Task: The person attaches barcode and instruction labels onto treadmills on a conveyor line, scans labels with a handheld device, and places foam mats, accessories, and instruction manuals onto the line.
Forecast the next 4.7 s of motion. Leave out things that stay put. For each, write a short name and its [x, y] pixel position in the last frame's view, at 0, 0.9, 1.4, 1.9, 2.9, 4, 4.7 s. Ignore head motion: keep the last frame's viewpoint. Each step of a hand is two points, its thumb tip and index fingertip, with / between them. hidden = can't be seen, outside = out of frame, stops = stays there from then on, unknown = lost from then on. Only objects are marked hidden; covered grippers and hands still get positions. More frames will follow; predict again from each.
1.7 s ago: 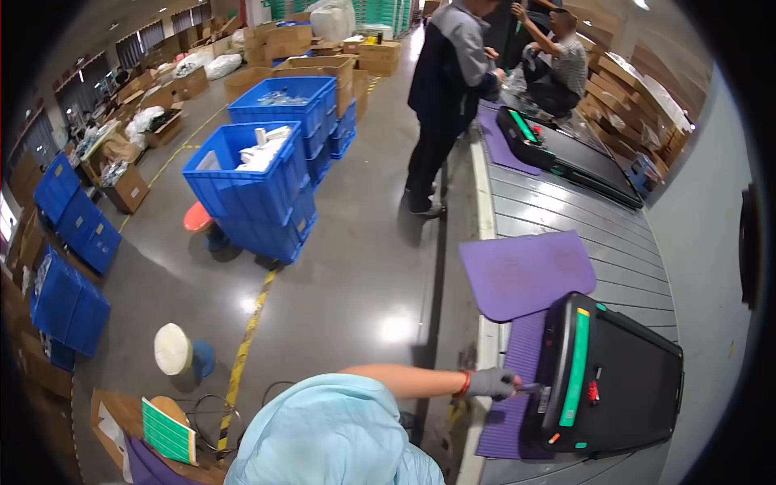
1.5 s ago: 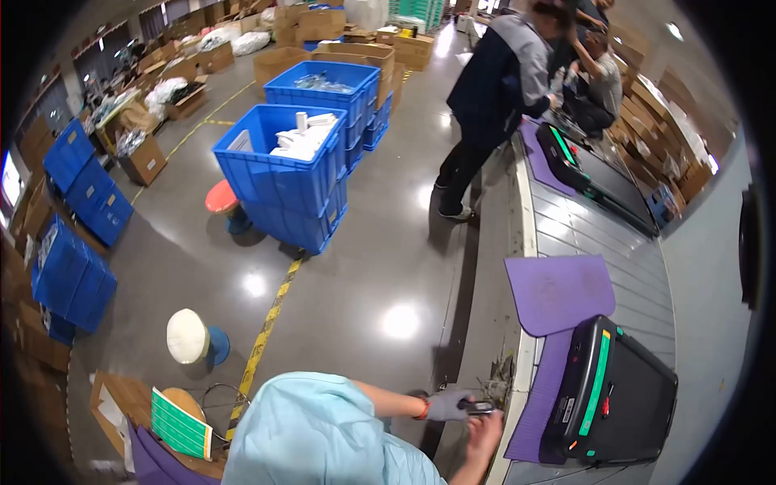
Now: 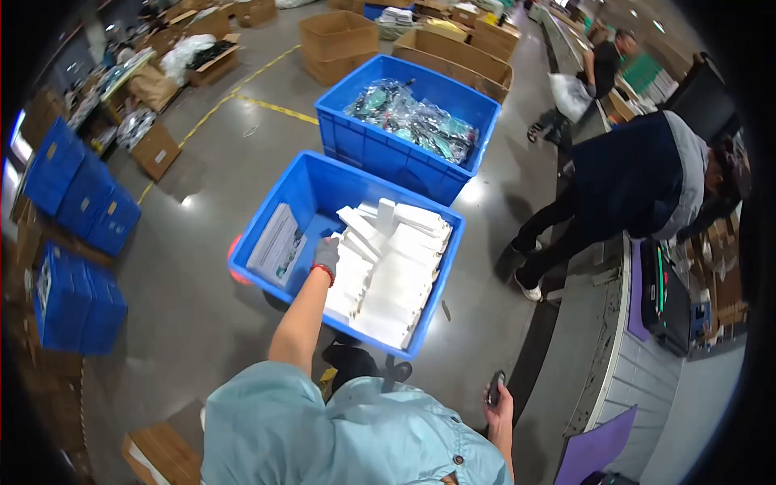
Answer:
black remote control: [495, 389] [425, 403] [408, 420] [399, 428] outside outside hidden
small white cardboard box: [386, 216] [369, 225] [414, 207] [443, 304] outside outside outside
left hand: [338, 238]/[337, 237] [371, 218]/[373, 207] [399, 214]/[404, 210] [452, 284]/[456, 281] outside outside outside
right hand: [500, 385]/[495, 383] [434, 400]/[431, 397] [415, 419]/[414, 416] [408, 427]/[408, 423] outside outside outside

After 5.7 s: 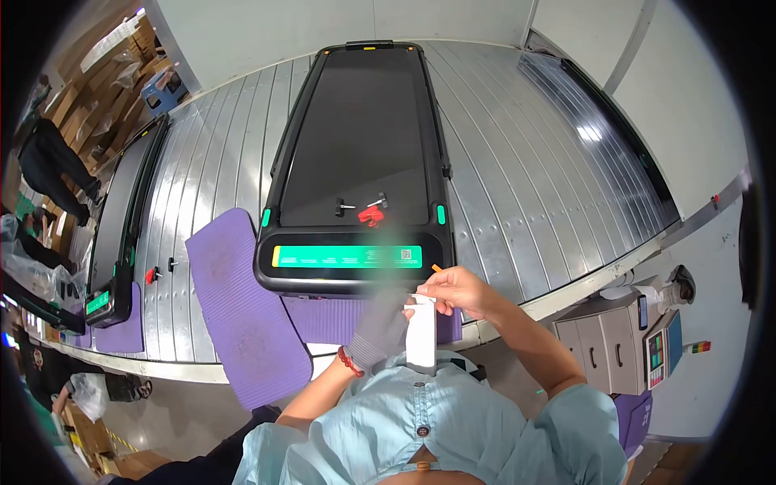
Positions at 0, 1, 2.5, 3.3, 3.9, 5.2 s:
small white cardboard box: [421, 332] [413, 286] hidden hidden hidden [344, 251]
purple foam mat: [242, 309] [241, 306] [468, 28] [564, 436] [578, 424] [556, 237]
left hand: [410, 310]/[407, 305] [308, 315]/[284, 309] [559, 318]/[583, 311] [591, 437]/[591, 437] [608, 391]/[616, 391] [592, 327]/[582, 324]
right hand: [424, 293]/[423, 300] [434, 279]/[435, 272] [514, 358]/[514, 337] [584, 442]/[574, 429] [608, 398]/[600, 391] [586, 267]/[581, 278]

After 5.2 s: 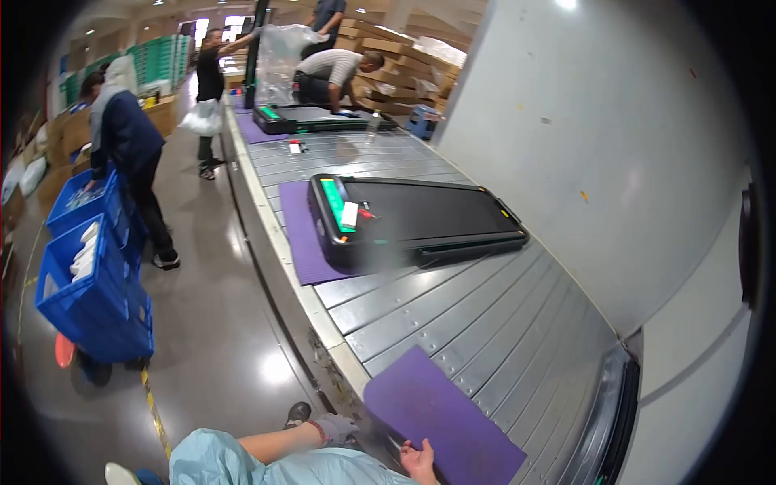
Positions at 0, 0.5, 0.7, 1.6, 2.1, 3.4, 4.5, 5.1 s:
purple foam mat: [446, 418] [486, 410] [486, 410] [486, 410] [486, 410] [486, 410] [482, 398] [476, 393]
left hand: [353, 442]/[355, 433] [316, 438]/[314, 432] [307, 425]/[305, 421] [285, 438]/[289, 439] [285, 428]/[287, 426] [271, 385]/[270, 391] [273, 423]/[272, 425] [282, 435]/[278, 436]
right hand: [427, 438]/[411, 438] [450, 436]/[443, 437] [425, 425]/[430, 425] [400, 418]/[437, 397] [403, 415]/[439, 399] [403, 415]/[416, 415] [422, 380]/[456, 375] [424, 383]/[455, 377]

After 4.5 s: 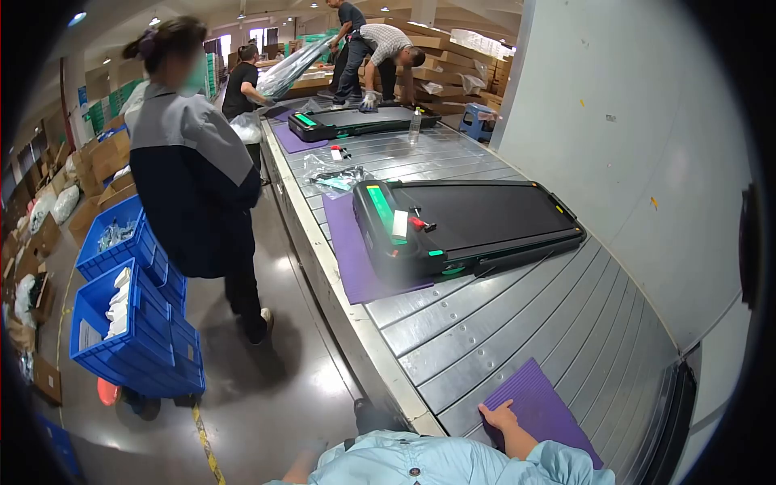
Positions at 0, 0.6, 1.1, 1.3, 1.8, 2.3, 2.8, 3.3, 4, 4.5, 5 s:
right hand: [479, 407]/[515, 399] [481, 409]/[514, 400] [483, 408]/[511, 400] [482, 408]/[513, 397] [479, 408]/[512, 397] [483, 407]/[510, 397] [478, 409]/[510, 397] [481, 406]/[507, 395] [485, 406]/[506, 396] [475, 414]/[506, 395] [487, 451]/[512, 417]

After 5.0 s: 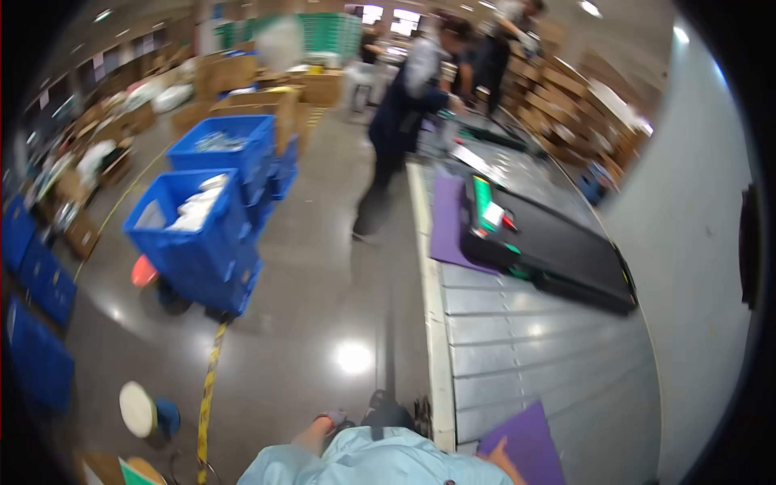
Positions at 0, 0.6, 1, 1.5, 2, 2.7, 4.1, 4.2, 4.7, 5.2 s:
purple foam mat: [525, 449] [523, 465] [521, 477] outside outside outside outside outside hidden hidden
left hand: [345, 417]/[344, 418] [309, 436]/[305, 435] [330, 420]/[326, 420] [389, 439]/[390, 435] outside/[508, 481] outside outside outside outside unknown
right hand: [472, 447]/[509, 426] [462, 420]/[489, 387] [466, 438]/[490, 407] outside/[493, 476] outside outside unknown

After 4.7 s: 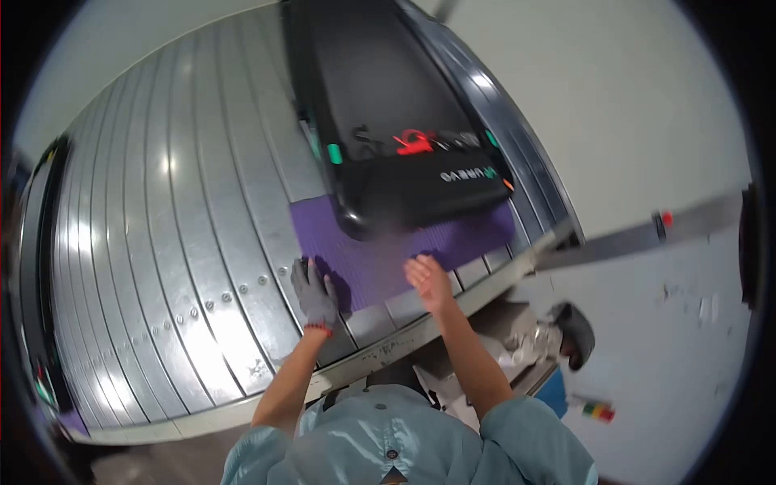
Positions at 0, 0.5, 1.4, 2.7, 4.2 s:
purple foam mat: [394, 249] [414, 242] stops
black handheld scanner with screen: [442, 370] [442, 370] [442, 370] [465, 355] [481, 357]
label roll with trailing backing paper: [478, 344] [478, 344] [498, 345] [542, 351] [542, 351]
left hand: [332, 278]/[317, 261] [467, 346]/[472, 334] [502, 358]/[501, 355] [469, 337]/[467, 333] [465, 312]/[465, 322]
right hand: [436, 263]/[419, 265] [502, 366]/[501, 362] [499, 363]/[506, 363] [473, 375]/[494, 363] [488, 350]/[500, 342]

